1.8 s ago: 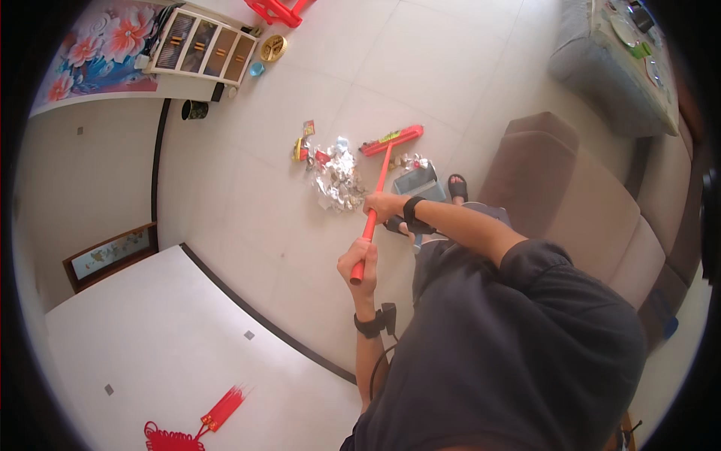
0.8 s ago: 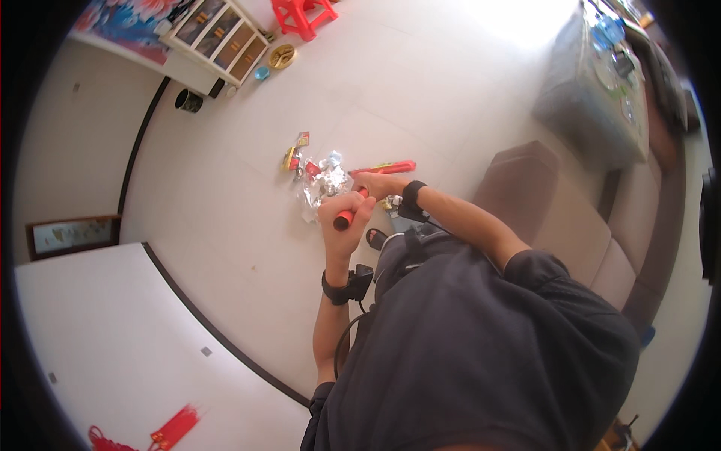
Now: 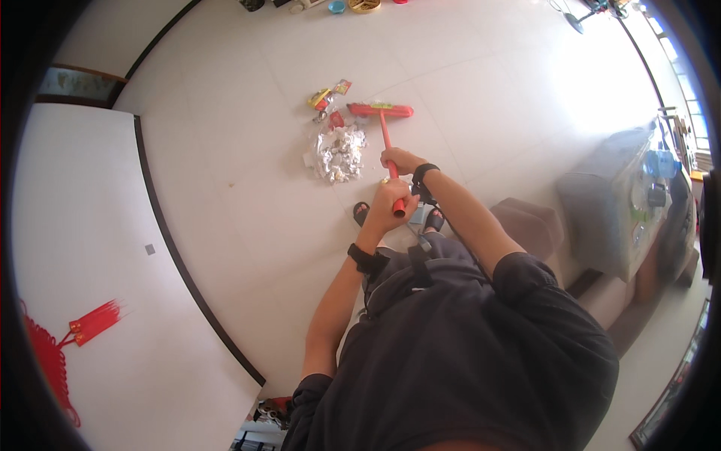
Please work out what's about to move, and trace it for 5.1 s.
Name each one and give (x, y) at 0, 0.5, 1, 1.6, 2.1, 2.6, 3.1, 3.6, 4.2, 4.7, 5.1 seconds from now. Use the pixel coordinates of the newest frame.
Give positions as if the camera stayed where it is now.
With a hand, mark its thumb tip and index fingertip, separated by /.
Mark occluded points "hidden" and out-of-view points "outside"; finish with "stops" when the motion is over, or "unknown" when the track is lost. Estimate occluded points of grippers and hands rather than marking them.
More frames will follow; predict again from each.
red broom: (385, 133) (381, 170) (354, 180) (346, 181) (379, 201) (353, 164) (347, 179) (388, 217) (397, 161) (537, 175) (548, 246)
left hand: (417, 196)/(405, 200) (390, 236)/(370, 237) (318, 237)/(311, 245) (322, 187)/(312, 206) (358, 177)/(336, 202) (338, 194)/(326, 216) (333, 198)/(314, 218) (365, 177)/(338, 200) (468, 155)/(417, 175) (611, 287)/(604, 278) (618, 308)/(616, 298)
right hand: (387, 166)/(386, 164) (372, 206)/(374, 202) (334, 212)/(333, 207) (323, 203)/(319, 198) (347, 213)/(343, 209) (342, 198)/(339, 192) (336, 198)/(334, 190) (355, 206)/(353, 198) (383, 170)/(393, 170) (541, 190)/(548, 182) (577, 229)/(585, 235)

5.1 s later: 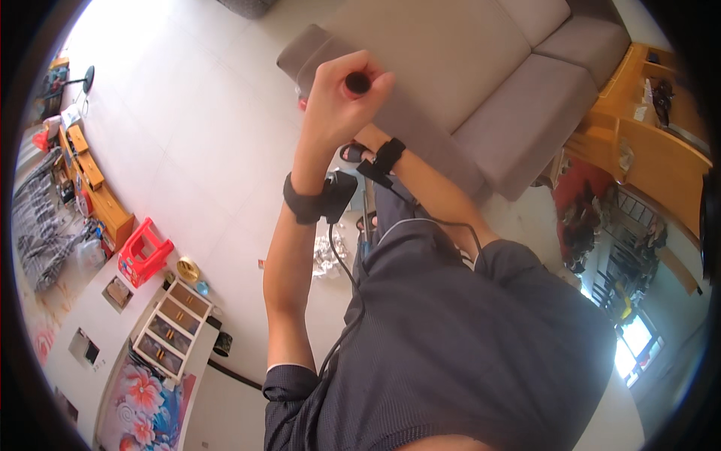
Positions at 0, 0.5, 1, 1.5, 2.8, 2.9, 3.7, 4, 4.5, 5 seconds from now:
red broom: (356, 85) (329, 106) stops
gray-blue long-handled dustpan: (360, 197) (360, 197) (349, 237) (355, 251) (486, 288) (490, 288) (497, 273) (495, 265) (480, 262) (476, 267)
left hand: (388, 74)/(372, 85) (292, 180)/(280, 155) (352, 283)/(350, 273) (379, 285)/(363, 268) (518, 315)/(519, 308) (521, 315)/(521, 309) (538, 293)/(536, 289) (544, 278)/(539, 274) (535, 279)/(528, 272) (532, 282)/(526, 275)
right hand: (313, 108)/(319, 82) (355, 156)/(369, 130) (377, 272)/(362, 269) (370, 292)/(363, 285) (547, 344)/(548, 341) (550, 344)/(551, 341) (569, 316)/(569, 312) (578, 292)/(577, 289) (576, 286)/(572, 291) (573, 293)/(571, 295)

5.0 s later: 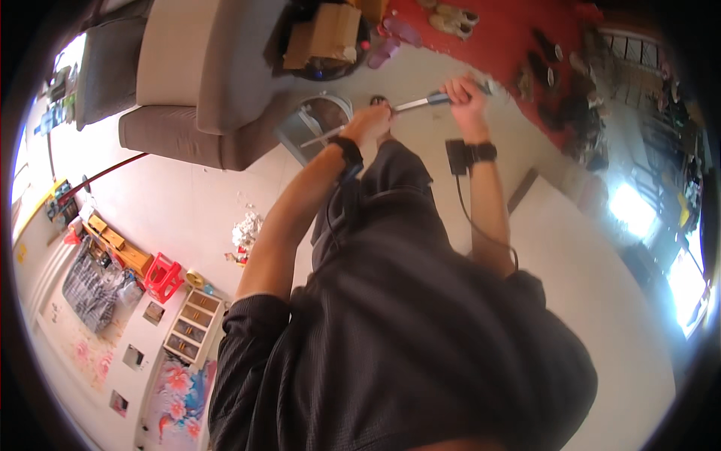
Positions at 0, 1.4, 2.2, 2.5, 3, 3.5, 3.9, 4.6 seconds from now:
gray-blue long-handled dustpan: (315, 138) (333, 156) (354, 140) (371, 127) (362, 137) (353, 121) (354, 124) (367, 167)
left hand: (400, 115)/(389, 111) (406, 159)/(404, 155) (401, 158)/(400, 156) (418, 145)/(419, 135) (402, 151)/(399, 146) (361, 130)/(356, 134) (358, 154)/(355, 157) (341, 250)/(329, 246)
right hand: (466, 83)/(472, 92) (471, 177)/(475, 173) (462, 182)/(472, 180) (457, 169)/(468, 168) (447, 168)/(455, 165) (426, 162)/(417, 158) (326, 174)/(313, 149) (365, 258)/(370, 251)

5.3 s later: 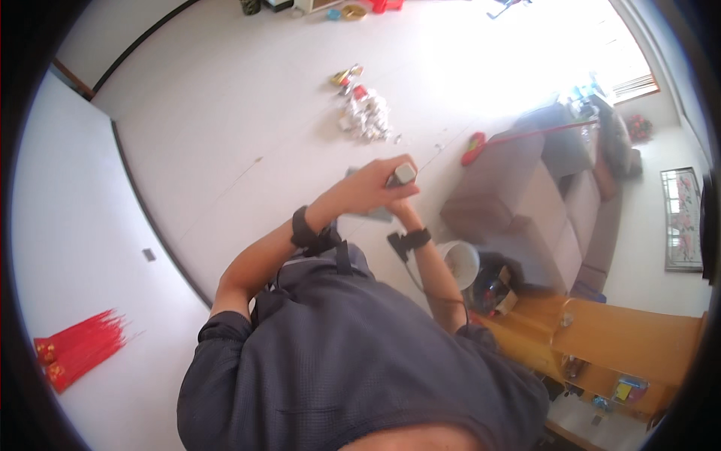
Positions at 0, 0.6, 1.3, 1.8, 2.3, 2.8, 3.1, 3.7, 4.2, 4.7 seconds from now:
red broom: (518, 136) (518, 136) (518, 136) (518, 136) (518, 136) (518, 136) (518, 136) (518, 136) (518, 136) (586, 116)
gray-blue long-handled dustpan: (374, 201) (364, 157) (357, 132) (367, 134) (368, 141) stops
left hand: (416, 184)/(414, 173) (415, 183)/(416, 173) (387, 102)/(383, 103) (386, 111)/(381, 112) (411, 102)/(420, 99) (428, 121)/(425, 127) (466, 127)/(462, 133) (485, 136)/(480, 139) (531, 112)/(528, 117) (587, 120)/(587, 113)
right hand: (374, 187)/(374, 167) (379, 170)/(389, 157) (357, 109)/(364, 110) (365, 114)/(369, 119) (409, 142)/(409, 138) (454, 162)/(455, 154) (487, 189)/(486, 183) (501, 171)/(497, 167) (548, 149)/(547, 146) (567, 121)/(570, 124)

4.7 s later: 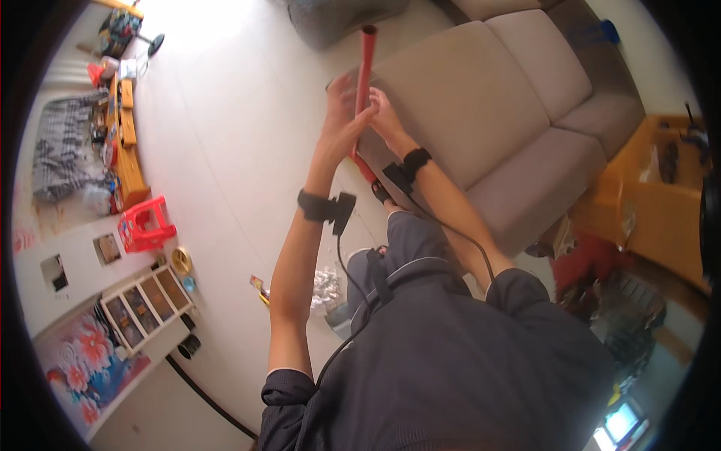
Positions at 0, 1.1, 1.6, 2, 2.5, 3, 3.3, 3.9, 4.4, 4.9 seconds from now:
red broom: (362, 104) (355, 296) (348, 345) (333, 348) (338, 350) (348, 357) (335, 356) (326, 344) (324, 348) (329, 354)
left hand: (376, 106)/(348, 73) (375, 383)/(377, 382) (387, 440)/(395, 441) (351, 440)/(357, 442) (365, 445)/(365, 443) (366, 450)/(364, 448) outside (320, 448)/(324, 447) (317, 442)/(322, 444) outside
right hand: (361, 107)/(367, 87) (372, 350)/(365, 342) (373, 381)/(369, 381) (347, 390)/(342, 387) (349, 394)/(346, 392) (356, 397)/(354, 394) (343, 394)/(341, 389) (322, 391)/(323, 383) (329, 399)/(323, 394) (322, 409)/(317, 405)

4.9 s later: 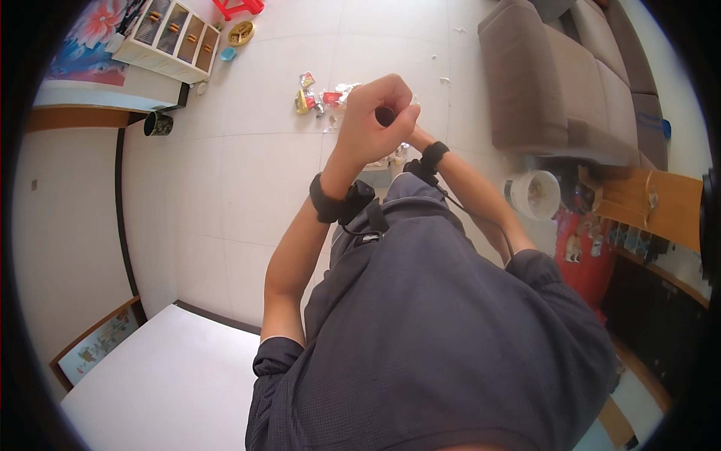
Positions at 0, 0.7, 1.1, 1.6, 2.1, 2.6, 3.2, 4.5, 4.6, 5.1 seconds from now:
red broom: (384, 116) (397, 112) (377, 120) (392, 117) (384, 139) (404, 132) (449, 112) (565, 111) stops
left hand: (413, 107)/(400, 111) (407, 97)/(401, 111) (399, 84)/(396, 98) (384, 62)/(382, 70) (364, 79)/(366, 70) (393, 79)/(394, 77) (518, 119)/(503, 119) (571, 82)/(568, 69) (538, 71)/(531, 63) (364, 142)/(355, 140)
right hand: (365, 123)/(362, 117) (378, 147)/(381, 144) (369, 147)/(363, 142) (361, 111)/(349, 97) (360, 126)/(352, 114) (378, 135)/(371, 128) (437, 125)/(433, 116) (546, 111)/(564, 116) (525, 128)/(541, 134) (444, 140)/(436, 132)

